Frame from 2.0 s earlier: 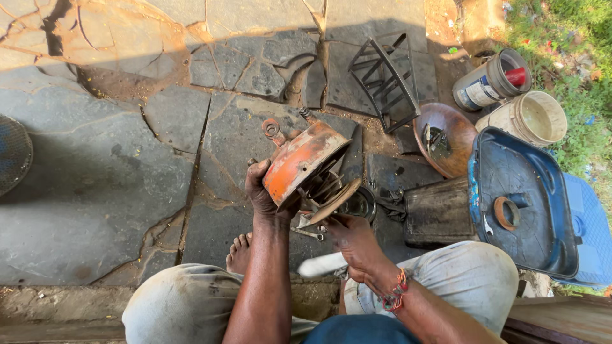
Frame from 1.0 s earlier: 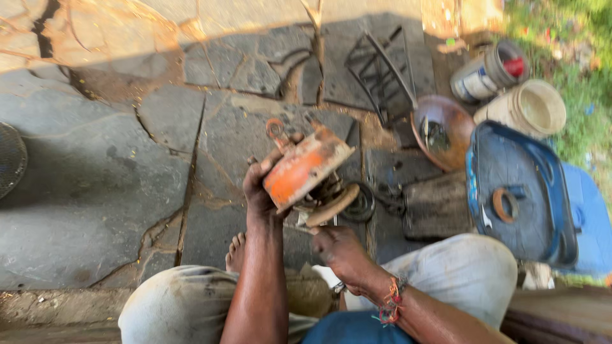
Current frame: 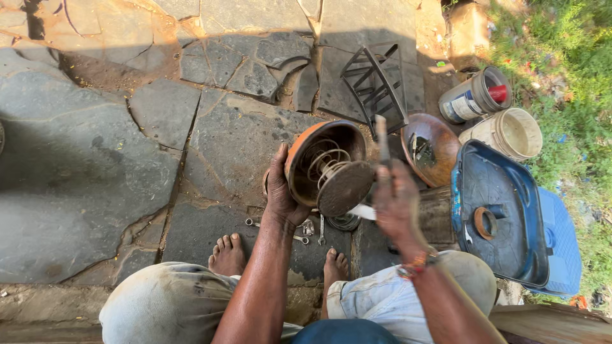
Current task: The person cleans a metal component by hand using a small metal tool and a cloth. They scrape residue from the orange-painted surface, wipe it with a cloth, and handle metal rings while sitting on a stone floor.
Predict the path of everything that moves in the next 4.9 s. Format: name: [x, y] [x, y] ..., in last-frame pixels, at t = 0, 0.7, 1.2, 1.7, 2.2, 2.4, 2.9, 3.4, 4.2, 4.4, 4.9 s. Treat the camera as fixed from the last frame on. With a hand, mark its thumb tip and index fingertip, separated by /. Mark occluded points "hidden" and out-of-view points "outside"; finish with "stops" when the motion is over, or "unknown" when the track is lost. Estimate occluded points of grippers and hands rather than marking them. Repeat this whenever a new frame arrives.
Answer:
orange metal housing with spring and disc: [325, 164] [319, 145] [312, 145] [314, 149] [316, 152] [316, 154] [320, 152] [322, 152] [313, 152] stops
thin metal scraper blade with dark handle: [382, 143] [372, 166] [365, 182] [344, 187] [339, 197] [337, 201] [328, 206] [339, 199] [330, 207] [341, 188] [341, 194]
white cloth: [363, 212] [342, 216] [377, 236] [359, 229] [356, 242] [360, 240] hidden hidden hidden [362, 228] [355, 223]
left hand: [278, 146]/[318, 145] [272, 138]/[311, 127] [274, 134]/[299, 129] [284, 136]/[300, 135] [288, 138]/[302, 135] [286, 140]/[299, 137] [291, 137]/[302, 135] [295, 135]/[305, 137] [283, 137]/[299, 137] stops
right hand: [381, 171]/[376, 178] [361, 164]/[353, 165] [366, 196]/[357, 192] [350, 192]/[348, 193] [351, 200]/[349, 207] [347, 205]/[342, 202] [339, 212]/[338, 203] [351, 211]/[356, 211] [339, 210]/[335, 203] [354, 196]/[346, 196] [351, 191]/[348, 189]

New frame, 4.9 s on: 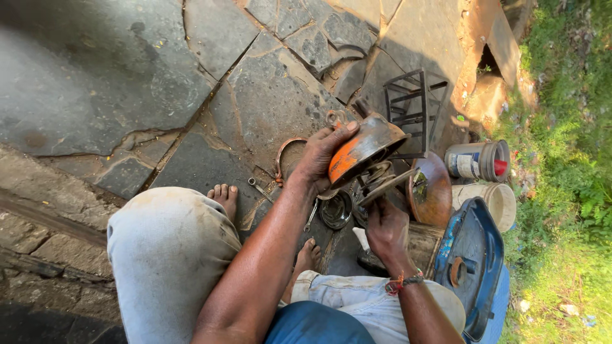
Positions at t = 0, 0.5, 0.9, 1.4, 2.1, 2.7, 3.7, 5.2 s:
orange metal housing with spring and disc: [367, 154] [366, 154] [366, 154] [367, 154] [370, 158] [367, 158] [365, 152] [363, 172]
thin metal scraper blade with dark handle: [359, 205] [355, 210] [354, 210] [351, 187] hidden hidden hidden [423, 187]
white cloth: [361, 237] [359, 253] [357, 257] [338, 249] [379, 234] [378, 249] [382, 223] [417, 223]
left hand: [348, 124]/[356, 131] [353, 127]/[361, 134] [350, 126]/[361, 132] [338, 124]/[364, 130] [351, 127]/[368, 138] [350, 129]/[362, 138] [344, 126]/[359, 137] [343, 139]/[366, 157]
right hand: [373, 206]/[369, 203] [363, 208]/[362, 222] [360, 213]/[363, 225] [353, 201]/[351, 218] [392, 193]/[391, 190] [389, 199]/[386, 205] [403, 189]/[404, 174] [423, 205]/[428, 190]

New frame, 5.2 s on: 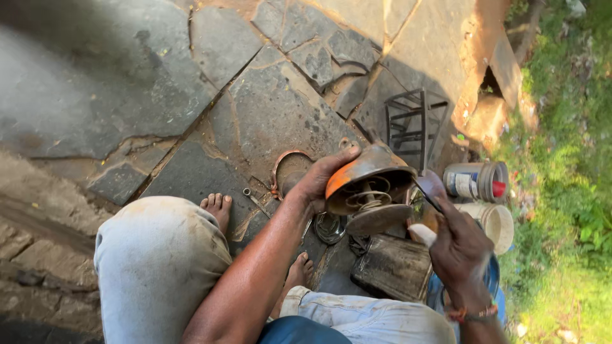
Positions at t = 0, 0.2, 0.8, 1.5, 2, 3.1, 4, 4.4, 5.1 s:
orange metal housing with spring and disc: [369, 182] [369, 183] [373, 178] [368, 167] [368, 171] [285, 141] [250, 134] stops
thin metal scraper blade with dark handle: [429, 199] [417, 197] [415, 201] [351, 216] [338, 216] [415, 203] hidden hidden [472, 239]
white cloth: [423, 234] [420, 233] [407, 248] [360, 271] hidden [437, 240] [474, 252] [440, 273] [481, 264]
orange domed metal cover with dark inside: [330, 226] [330, 226] [330, 226] [330, 226] [330, 226] [330, 226] [330, 226] [330, 226] [337, 238]
left hand: [350, 149]/[372, 167] [351, 148]/[373, 164] [350, 146]/[374, 161] [337, 141]/[364, 148] [339, 140]/[356, 145] [276, 161]/[265, 138] [293, 240]/[286, 221] [292, 236]/[298, 227] [332, 227]/[327, 231]
right hand: [429, 217]/[434, 202] [431, 210]/[428, 197] [412, 229]/[408, 221] [359, 220]/[338, 216] [346, 228]/[340, 219] [414, 219]/[407, 215] [454, 235]/[445, 231] [456, 277]/[445, 269] [471, 251]/[458, 245]

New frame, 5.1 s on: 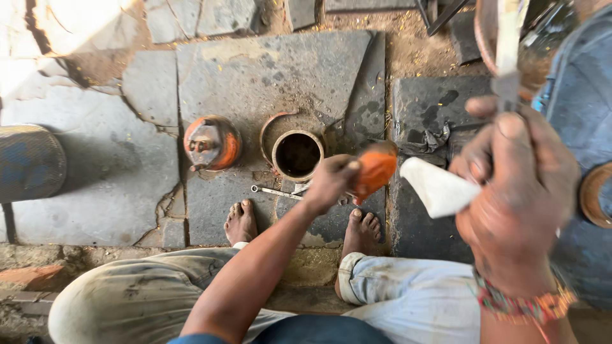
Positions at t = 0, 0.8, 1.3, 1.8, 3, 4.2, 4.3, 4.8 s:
thin metal scraper blade with dark handle: [507, 81] [379, 172] [356, 133] outside [448, 229] [424, 255] [363, 236] [316, 251]
white cloth: [439, 188] outside stops
orange domed metal cover with dark inside: [375, 170] outside outside outside outside outside outside outside
left hand: [354, 164]/[360, 168] [180, 186]/[208, 182] [194, 304]/[236, 254] [197, 267]/[253, 216] [255, 338]/[284, 243] [257, 338]/[279, 243] [265, 335]/[284, 240] [264, 319]/[277, 231]
right hand: [512, 115]/[476, 117] [400, 191]/[387, 196] [366, 182]/[350, 173] outside [397, 219]/[401, 202] [336, 218]/[336, 205] [317, 224]/[320, 211] [276, 234]/[277, 226]

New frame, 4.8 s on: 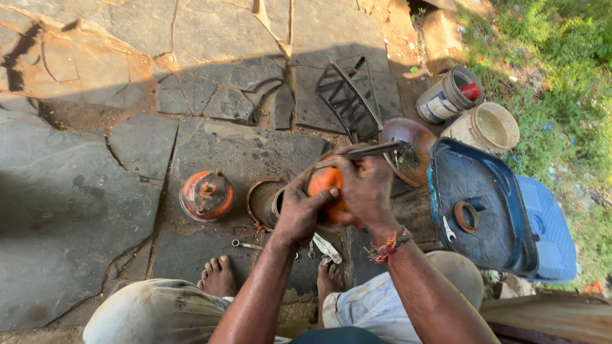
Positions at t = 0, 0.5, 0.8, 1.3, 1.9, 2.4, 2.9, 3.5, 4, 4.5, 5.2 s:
thin metal scraper blade with dark handle: [361, 154] [347, 152] [390, 144] [341, 163] [343, 164] [332, 169] [340, 165] [382, 145] [367, 155] [369, 147] [358, 150]
right hand: [345, 153]/[345, 151] [335, 157]/[337, 154] [370, 144]/[371, 142] [340, 159]/[340, 154] [334, 160]/[334, 157] [327, 162]/[329, 160] [326, 165]/[327, 163] [356, 149]/[354, 150] [345, 166]/[343, 162] [342, 158]/[343, 162] [334, 162]/[334, 160]

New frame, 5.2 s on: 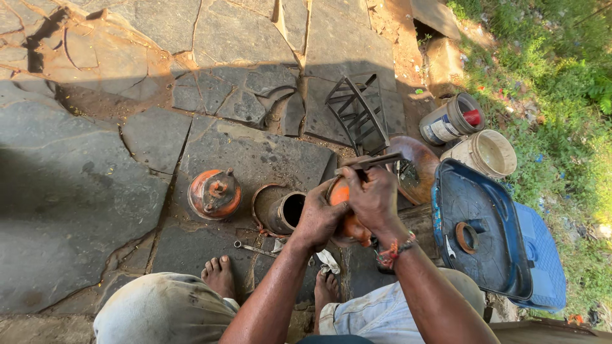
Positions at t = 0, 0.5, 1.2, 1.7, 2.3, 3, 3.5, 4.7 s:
thin metal scraper blade with dark handle: [369, 163] [366, 164] [350, 183] [405, 168] [392, 189] [374, 197] [404, 193] [401, 172]
left hand: [352, 201]/[350, 181] [350, 199]/[349, 178] [348, 197]/[346, 176] [354, 203]/[350, 178] [353, 199]/[344, 177] [353, 198]/[348, 180] [353, 207]/[350, 178] [359, 211]/[353, 178]
right hand: [345, 173]/[344, 171] [344, 174]/[343, 173] [342, 173]/[341, 172] [376, 167]/[375, 164] [361, 181]/[361, 183] [355, 185]/[356, 187] [382, 184]/[381, 190] [367, 166]/[368, 166]

